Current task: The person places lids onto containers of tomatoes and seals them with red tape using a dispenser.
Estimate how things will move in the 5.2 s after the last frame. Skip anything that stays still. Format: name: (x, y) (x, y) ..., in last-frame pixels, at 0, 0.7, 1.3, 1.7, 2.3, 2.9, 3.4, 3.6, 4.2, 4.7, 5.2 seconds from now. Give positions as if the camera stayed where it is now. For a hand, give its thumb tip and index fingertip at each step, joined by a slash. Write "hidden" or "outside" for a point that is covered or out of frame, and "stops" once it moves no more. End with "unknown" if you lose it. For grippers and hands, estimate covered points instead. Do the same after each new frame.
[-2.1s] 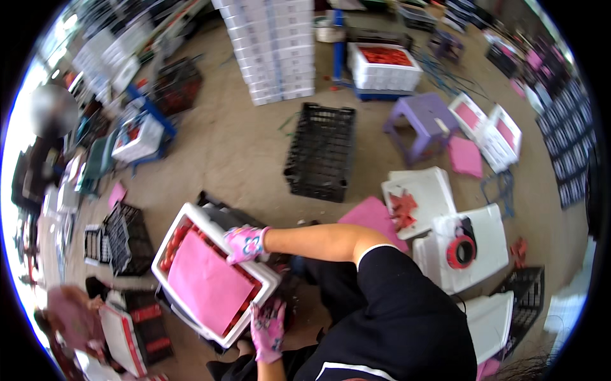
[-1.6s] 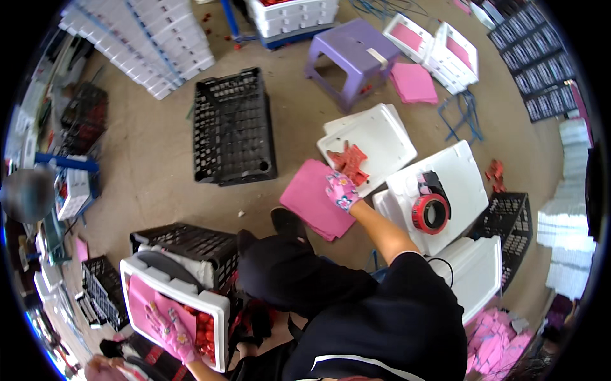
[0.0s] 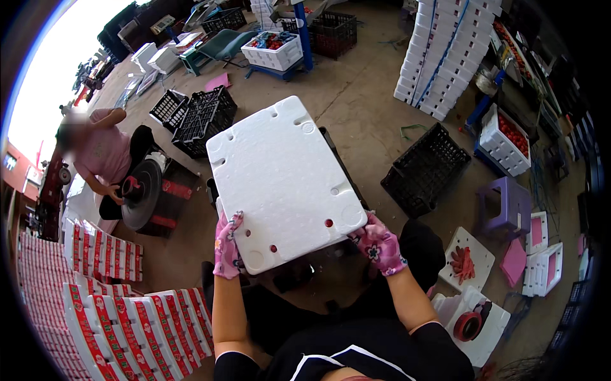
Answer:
white foam lid: (284, 183) (298, 190) (305, 181) (326, 178) (330, 165) (340, 170) (334, 167) (322, 164) (323, 151) (334, 157) (329, 162)
white foam box of tomatoes: (284, 193) (289, 202) (291, 195) (294, 194) (293, 182) (301, 181) (295, 184) (291, 184) (292, 183) (299, 185) (294, 186)
red tape dispenser: (471, 322) (471, 322) (471, 322) (471, 322) (471, 322) (469, 326) (478, 320) (471, 255) (350, 198) (379, 218) (357, 236)
left hand: (242, 217)/(241, 200) (242, 227)/(232, 206) (269, 214)/(252, 187) (276, 182)/(269, 163) (305, 189)/(303, 165) (306, 186)/(301, 162) (306, 162)/(304, 138) (307, 151)/(302, 129) (321, 178)/(319, 156) (321, 199)/(329, 177) (322, 212)/(326, 184)
right hand: (366, 228)/(357, 208) (337, 227)/(342, 207) (339, 165)/(335, 157) (350, 186)/(365, 166) (321, 155)/(328, 144) (478, 323)/(497, 314) (483, 323)/(490, 314) (480, 261)/(476, 249) (358, 196)/(345, 193) (384, 218)/(389, 205) (368, 235)/(365, 214)

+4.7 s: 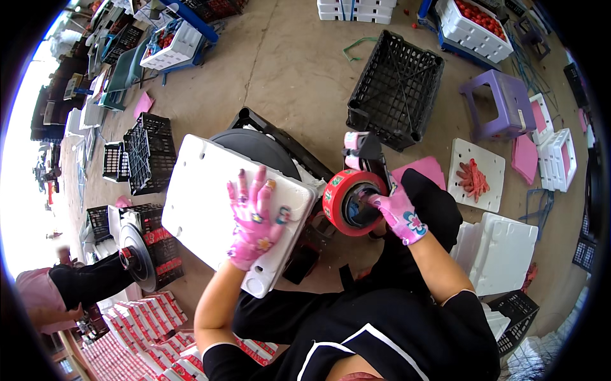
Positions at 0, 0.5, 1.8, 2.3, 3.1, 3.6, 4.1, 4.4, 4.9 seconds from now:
white foam lid: (237, 211) (234, 212) (230, 211) (229, 208) (221, 214) (221, 214) (220, 214) (225, 217) (220, 218)
white foam box of tomatoes: (243, 214) (238, 216) (234, 216) (234, 213) (226, 217) (227, 216) (227, 217) (231, 220) (226, 221)
red tape dispenser: (357, 192) (340, 223) (290, 168) (244, 148) (329, 171) (321, 181) (311, 199) (320, 220) (313, 177)
left hand: (277, 210)/(273, 180) (286, 222)/(275, 188) (207, 244)/(188, 232) (218, 253)/(197, 251) (261, 196)/(252, 169) (279, 188)/(265, 151) (279, 183)/(274, 159) (271, 172)/(273, 157) (275, 183)/(254, 137)
right hand: (362, 199)/(363, 172) (350, 226)/(338, 197) (294, 171)/(283, 169) (261, 154)/(255, 160) (333, 164)/(313, 138) (328, 178)/(302, 156) (321, 202)/(314, 161) (328, 224)/(323, 184) (323, 179)/(310, 145)

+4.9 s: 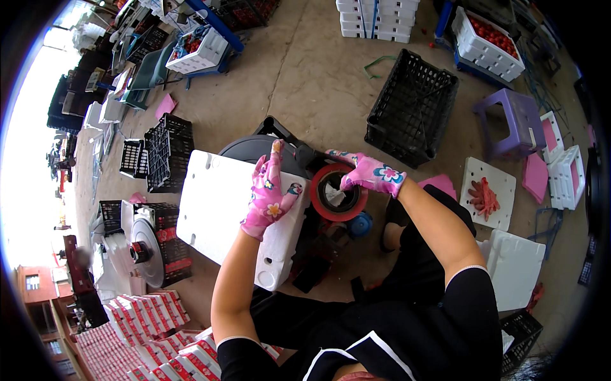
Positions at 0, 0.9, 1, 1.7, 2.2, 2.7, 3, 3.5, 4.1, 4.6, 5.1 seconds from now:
white foam lid: (241, 216) (243, 213) (242, 216) (246, 214) (253, 205) (251, 210) (249, 208) (250, 205) (245, 207) (244, 209) (243, 212)
white foam box of tomatoes: (246, 219) (248, 217) (249, 219) (253, 218) (258, 210) (257, 214) (255, 213) (256, 210) (249, 211) (250, 214) (249, 220)
red tape dispenser: (332, 186) (329, 200) (326, 197) (330, 237) (322, 171) (367, 240) (334, 225) (299, 144) (285, 146) (347, 245) (331, 239)
left hand: (296, 188)/(280, 143) (304, 203)/(298, 157) (303, 194)/(295, 152) (299, 177)/(294, 145) (299, 247)/(286, 199) (307, 224)/(281, 181) (306, 226)/(281, 180) (304, 257)/(287, 215) (306, 253)/(284, 213) (303, 244)/(278, 205) (293, 270)/(261, 219)
right hand: (342, 186)/(331, 155) (335, 200)/(326, 167) (336, 199)/(327, 163) (340, 245)/(342, 207) (328, 170)/(316, 144) (376, 243)/(364, 202) (343, 226)/(342, 187) (310, 144)/(305, 128) (292, 145)/(280, 126) (360, 248)/(345, 207) (338, 242)/(335, 204)

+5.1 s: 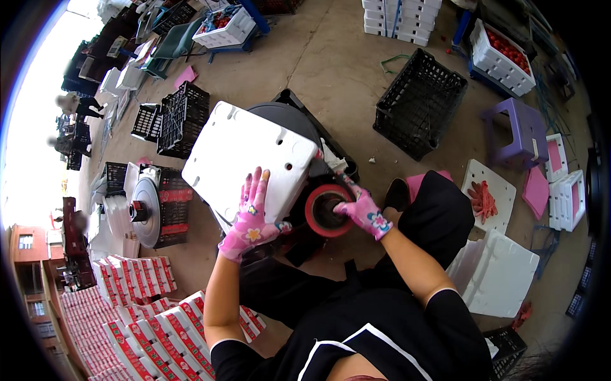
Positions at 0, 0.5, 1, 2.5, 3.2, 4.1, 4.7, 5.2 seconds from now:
white foam lid: (248, 164) (251, 162) (245, 165) (259, 157) (260, 158) (261, 150) (258, 151) (255, 154)
white foam box of tomatoes: (252, 172) (255, 168) (250, 172) (266, 161) stops
red tape dispenser: (327, 203) (321, 132) (328, 205) (320, 124) (345, 209) (340, 183) (342, 203) (510, 214)
left hand: (287, 227)/(264, 172) (297, 203)/(289, 155) (296, 189)/(273, 142) (294, 127)/(279, 106) (278, 118)/(277, 113) (313, 179)/(307, 143) (298, 162)/(301, 139) (316, 140)/(314, 118)
right hand: (334, 206)/(335, 171) (332, 135)/(327, 118) (337, 211)/(338, 177) (326, 127)/(324, 105) (357, 217)/(356, 174) (348, 190)/(356, 152) (352, 205)/(334, 167) (512, 231)/(516, 206)

